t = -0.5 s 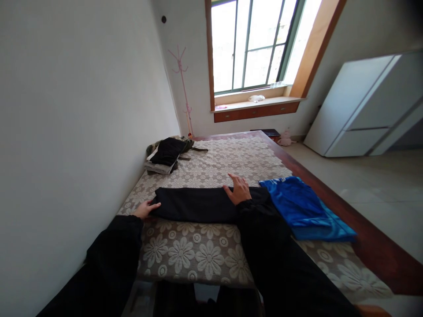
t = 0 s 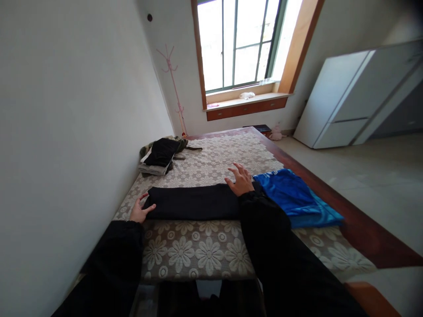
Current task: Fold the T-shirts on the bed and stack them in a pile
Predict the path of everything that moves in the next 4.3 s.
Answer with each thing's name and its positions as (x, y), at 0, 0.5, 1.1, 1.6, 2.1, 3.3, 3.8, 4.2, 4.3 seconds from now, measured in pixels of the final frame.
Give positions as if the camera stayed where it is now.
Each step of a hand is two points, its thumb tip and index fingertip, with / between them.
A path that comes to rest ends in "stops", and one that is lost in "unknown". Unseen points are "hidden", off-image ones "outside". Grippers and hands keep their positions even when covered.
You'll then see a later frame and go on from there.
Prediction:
plain black folded T-shirt: (200, 203) (179, 204) (205, 206) (200, 201) (200, 200) (194, 198) (194, 198) (190, 195) (183, 195)
left hand: (156, 203)/(147, 193) (124, 192)/(118, 183) (216, 193)/(213, 179) (183, 186)/(184, 183) (183, 194)/(185, 186) (180, 196)/(180, 184) (179, 194)/(179, 184) (179, 193)/(181, 186) (184, 197)/(188, 189)
right hand: (227, 178)/(228, 168) (227, 174)/(227, 173) (216, 180)/(212, 184) (211, 199)/(214, 179) (218, 199)/(218, 180) (220, 200)/(222, 177) (220, 194)/(224, 177) (220, 185)/(223, 172) (217, 184)/(217, 172)

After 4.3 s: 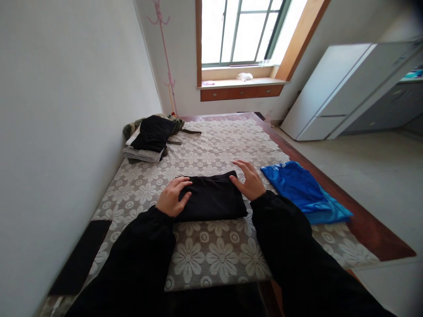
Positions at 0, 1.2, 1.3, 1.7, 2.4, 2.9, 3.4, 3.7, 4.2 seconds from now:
plain black folded T-shirt: (209, 197) (209, 197) (209, 197) (209, 197) (209, 197) (201, 198) (201, 197) (200, 194) (199, 188)
left hand: (191, 193)/(194, 183) (197, 198)/(192, 181) (196, 197)/(191, 180) (196, 199)/(192, 180) (178, 185)/(173, 181) (184, 190)/(182, 173) (187, 195)/(190, 186) (185, 193)/(189, 182) (177, 191)/(182, 185)
right hand: (230, 178)/(230, 163) (210, 197)/(210, 183) (210, 197)/(209, 182) (211, 197)/(209, 182) (210, 198)/(209, 182) (210, 197)/(209, 182) (210, 197)/(209, 182) (217, 189)/(221, 170) (220, 184)/(217, 176)

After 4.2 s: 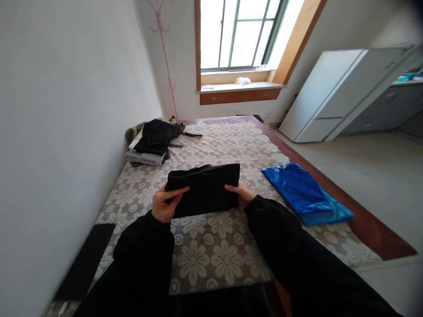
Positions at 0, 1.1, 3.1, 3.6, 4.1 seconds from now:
plain black folded T-shirt: (204, 189) (202, 192) (309, 190) (304, 193) (304, 193)
left hand: (182, 192)/(187, 187) (186, 194)/(184, 178) (186, 191)/(185, 185) stops
right hand: (223, 186)/(219, 178) (222, 192)/(222, 172) (325, 206)/(327, 202) (360, 213)/(381, 208) unknown

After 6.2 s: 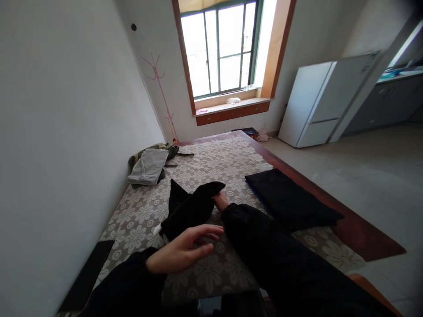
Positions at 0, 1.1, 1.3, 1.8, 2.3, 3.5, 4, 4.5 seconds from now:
black T-shirt with red logo: (188, 211) (206, 237) (204, 236) (203, 238) (191, 236) hidden (188, 304) (195, 237)
left hand: (215, 249)/(224, 233) (186, 245)/(192, 242) (173, 218)/(185, 212) (168, 213)/(164, 218) (124, 261)/(114, 293) unknown
right hand: (206, 189)/(199, 189) (224, 193)/(212, 193) (222, 192)/(212, 192) (223, 192)/(214, 191) (222, 191)/(214, 183) unknown

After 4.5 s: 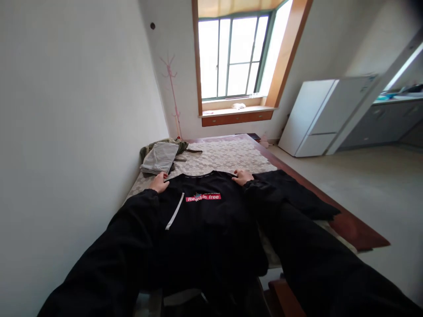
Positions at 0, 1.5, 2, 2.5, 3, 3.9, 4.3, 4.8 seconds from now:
right hand: (231, 174)/(233, 172) (299, 286)/(299, 284) (300, 279)/(305, 294) (281, 230)/(282, 235) (256, 188)/(259, 189) (253, 182)/(256, 172) (264, 193)/(255, 185) (264, 203)/(264, 183)

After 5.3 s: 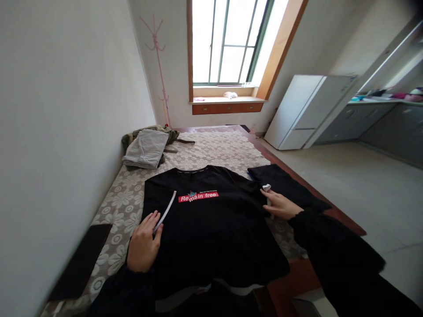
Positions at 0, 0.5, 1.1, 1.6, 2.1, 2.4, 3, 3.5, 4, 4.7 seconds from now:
left hand: (161, 224)/(162, 214) (133, 210)/(136, 211) (144, 208)/(146, 203) (148, 184)/(146, 183) (149, 180)/(146, 181) (154, 176)/(151, 176) (164, 175)/(161, 172) (180, 179)/(178, 170) (187, 213)/(184, 192) (229, 276)/(234, 244)
right hand: (263, 203)/(257, 188) (237, 192)/(234, 185) (226, 193)/(224, 183) (232, 174)/(233, 173) (232, 173)/(235, 174) (233, 169)/(233, 168) (225, 168)/(224, 162) (210, 176)/(211, 167) stops

